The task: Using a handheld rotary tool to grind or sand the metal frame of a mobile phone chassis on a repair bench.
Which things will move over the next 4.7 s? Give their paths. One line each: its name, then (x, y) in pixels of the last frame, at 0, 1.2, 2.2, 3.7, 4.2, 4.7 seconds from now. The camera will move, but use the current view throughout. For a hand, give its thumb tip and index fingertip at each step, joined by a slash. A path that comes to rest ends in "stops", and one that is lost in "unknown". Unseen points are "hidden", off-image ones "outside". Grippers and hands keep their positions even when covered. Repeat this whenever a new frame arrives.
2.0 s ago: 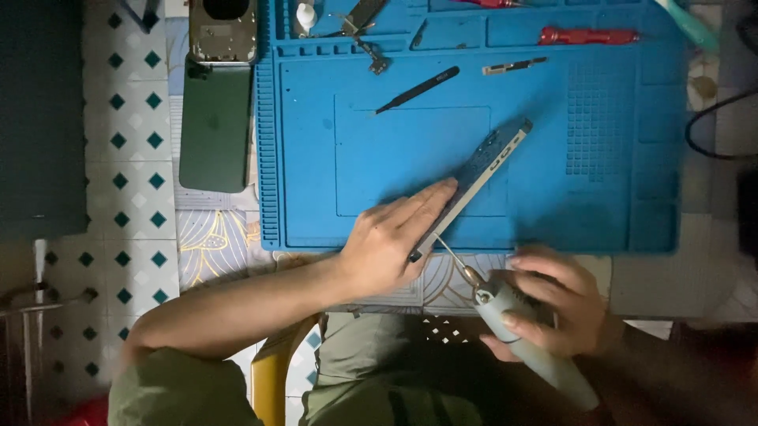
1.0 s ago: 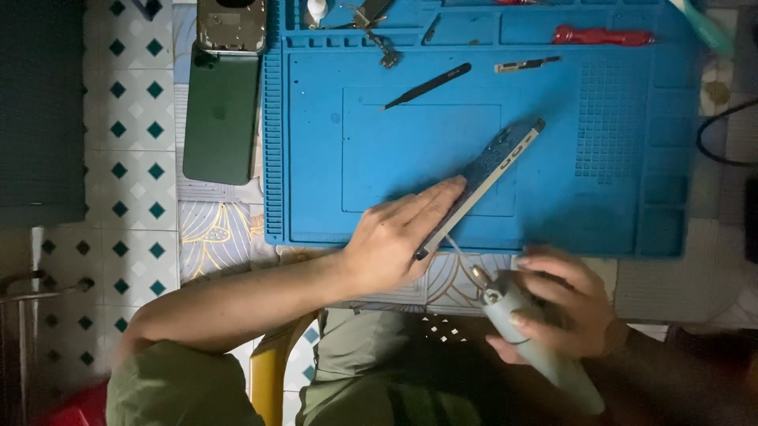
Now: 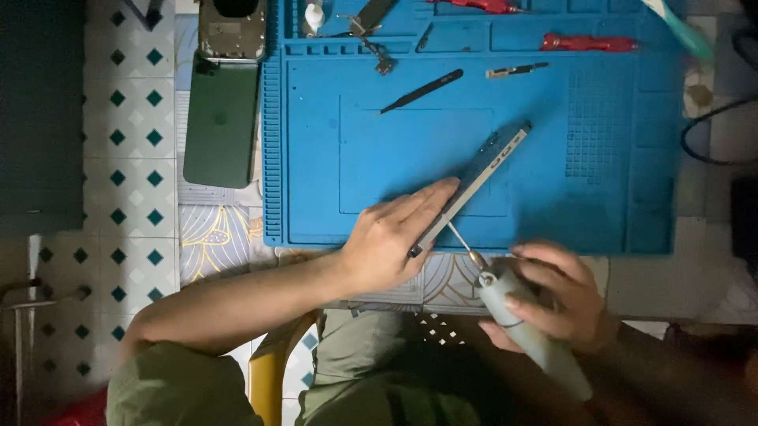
metal phone chassis with patterned back: (470, 189) (450, 168) (459, 195) (485, 209) (481, 198) (485, 202)
grey handheld rotary tool: (529, 329) (634, 255) (621, 237) (583, 297) (531, 335) (517, 339)
left hand: (427, 233)/(450, 187) (424, 193)/(436, 158) (422, 170)/(438, 155) (443, 221)/(463, 204) (435, 215)/(459, 198) (442, 221)/(465, 200)
right hand: (487, 327)/(512, 303) (598, 269)/(641, 239) (577, 241)/(630, 197) (570, 284)/(538, 241) (494, 364)/(523, 334) (481, 341)/(509, 334)

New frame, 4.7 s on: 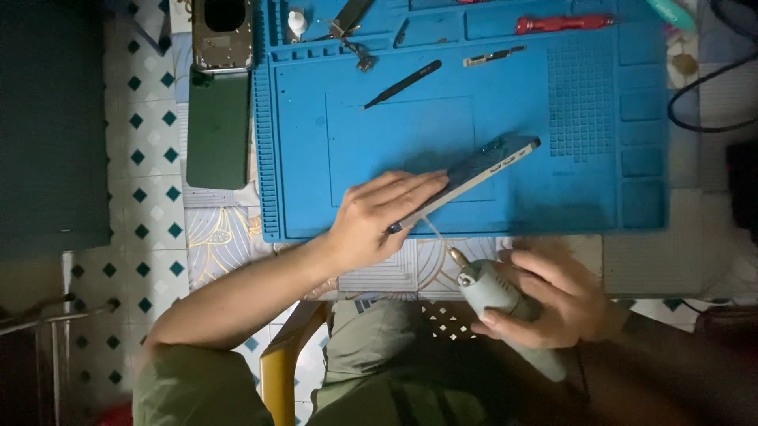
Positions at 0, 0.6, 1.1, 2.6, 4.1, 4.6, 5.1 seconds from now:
metal phone chassis with patterned back: (464, 183) (461, 176) (462, 175) (455, 177) stops
grey handheld rotary tool: (507, 317) (493, 321) (495, 312) (519, 300) (542, 291) (547, 282) (554, 278)
right hand: (474, 323)/(495, 312) (465, 319)/(462, 324) (468, 313)/(464, 312) (489, 286)/(487, 282) (513, 287)/(522, 268) (512, 281)/(525, 260) (513, 274)/(537, 249)

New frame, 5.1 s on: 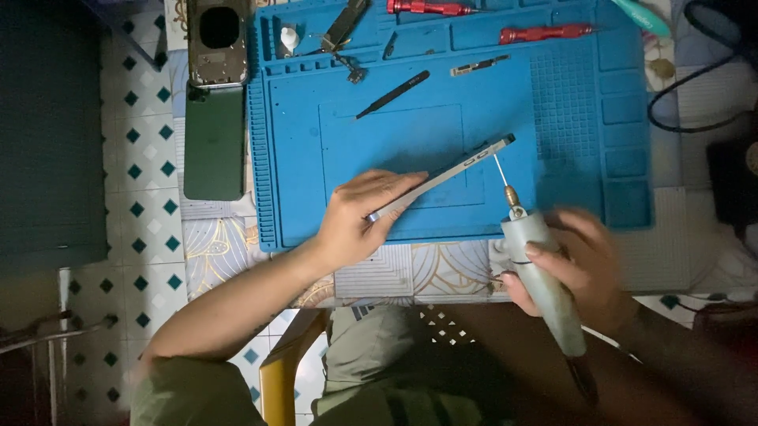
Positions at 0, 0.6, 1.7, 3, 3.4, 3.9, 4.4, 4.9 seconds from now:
grey handheld rotary tool: (544, 278) (541, 280) (542, 284) (554, 278) (551, 275) (556, 282) (558, 287) (560, 288)
left hand: (407, 201)/(422, 179) (406, 202)/(422, 180) (412, 197)/(429, 176) (411, 197)/(426, 175) (420, 210)/(424, 181) (408, 195)/(420, 174) stops
right hand: (505, 275)/(526, 249) (504, 271)/(525, 247) (509, 281)/(519, 262) (517, 279)/(532, 252) (507, 269)/(546, 243) (515, 276)/(549, 256) (520, 276)/(544, 252) (520, 278)/(548, 258)

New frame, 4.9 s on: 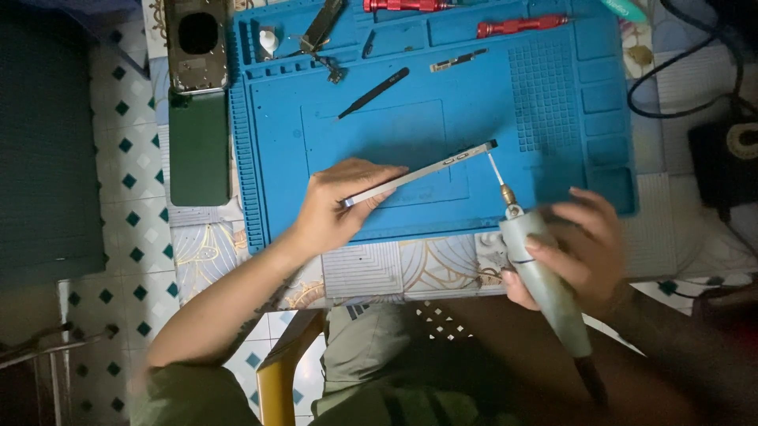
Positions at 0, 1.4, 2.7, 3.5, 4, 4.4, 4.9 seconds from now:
right hand: (506, 270)/(531, 249) (508, 264)/(531, 241) (505, 266)/(528, 241) (506, 263)/(530, 241) stops

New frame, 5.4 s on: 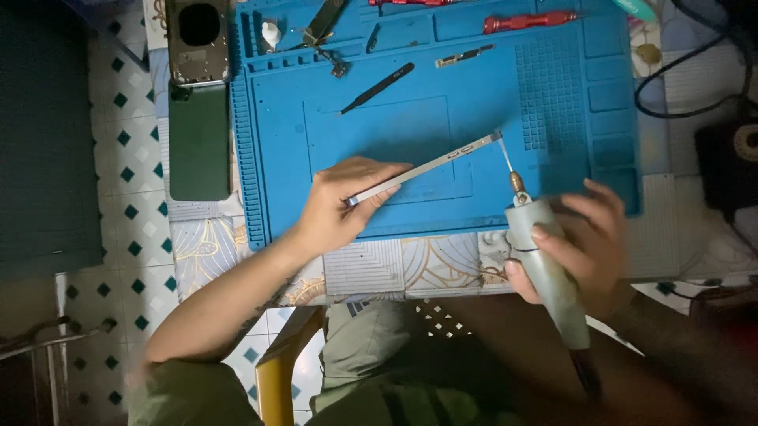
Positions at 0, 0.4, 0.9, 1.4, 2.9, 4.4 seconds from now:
metal phone chassis with patterned back: (424, 168) (424, 169) (424, 168) (424, 169) (409, 191) (306, 206)
left hand: (394, 189)/(407, 167) (392, 191)/(406, 167) (394, 190)/(409, 167) (393, 191)/(407, 167) (365, 208)/(377, 208) (335, 194)/(244, 184)
right hand: (510, 259)/(535, 238) (513, 253)/(536, 230) (507, 264)/(531, 242) (507, 265)/(532, 241) (515, 262)/(551, 242) (508, 269)/(543, 252)

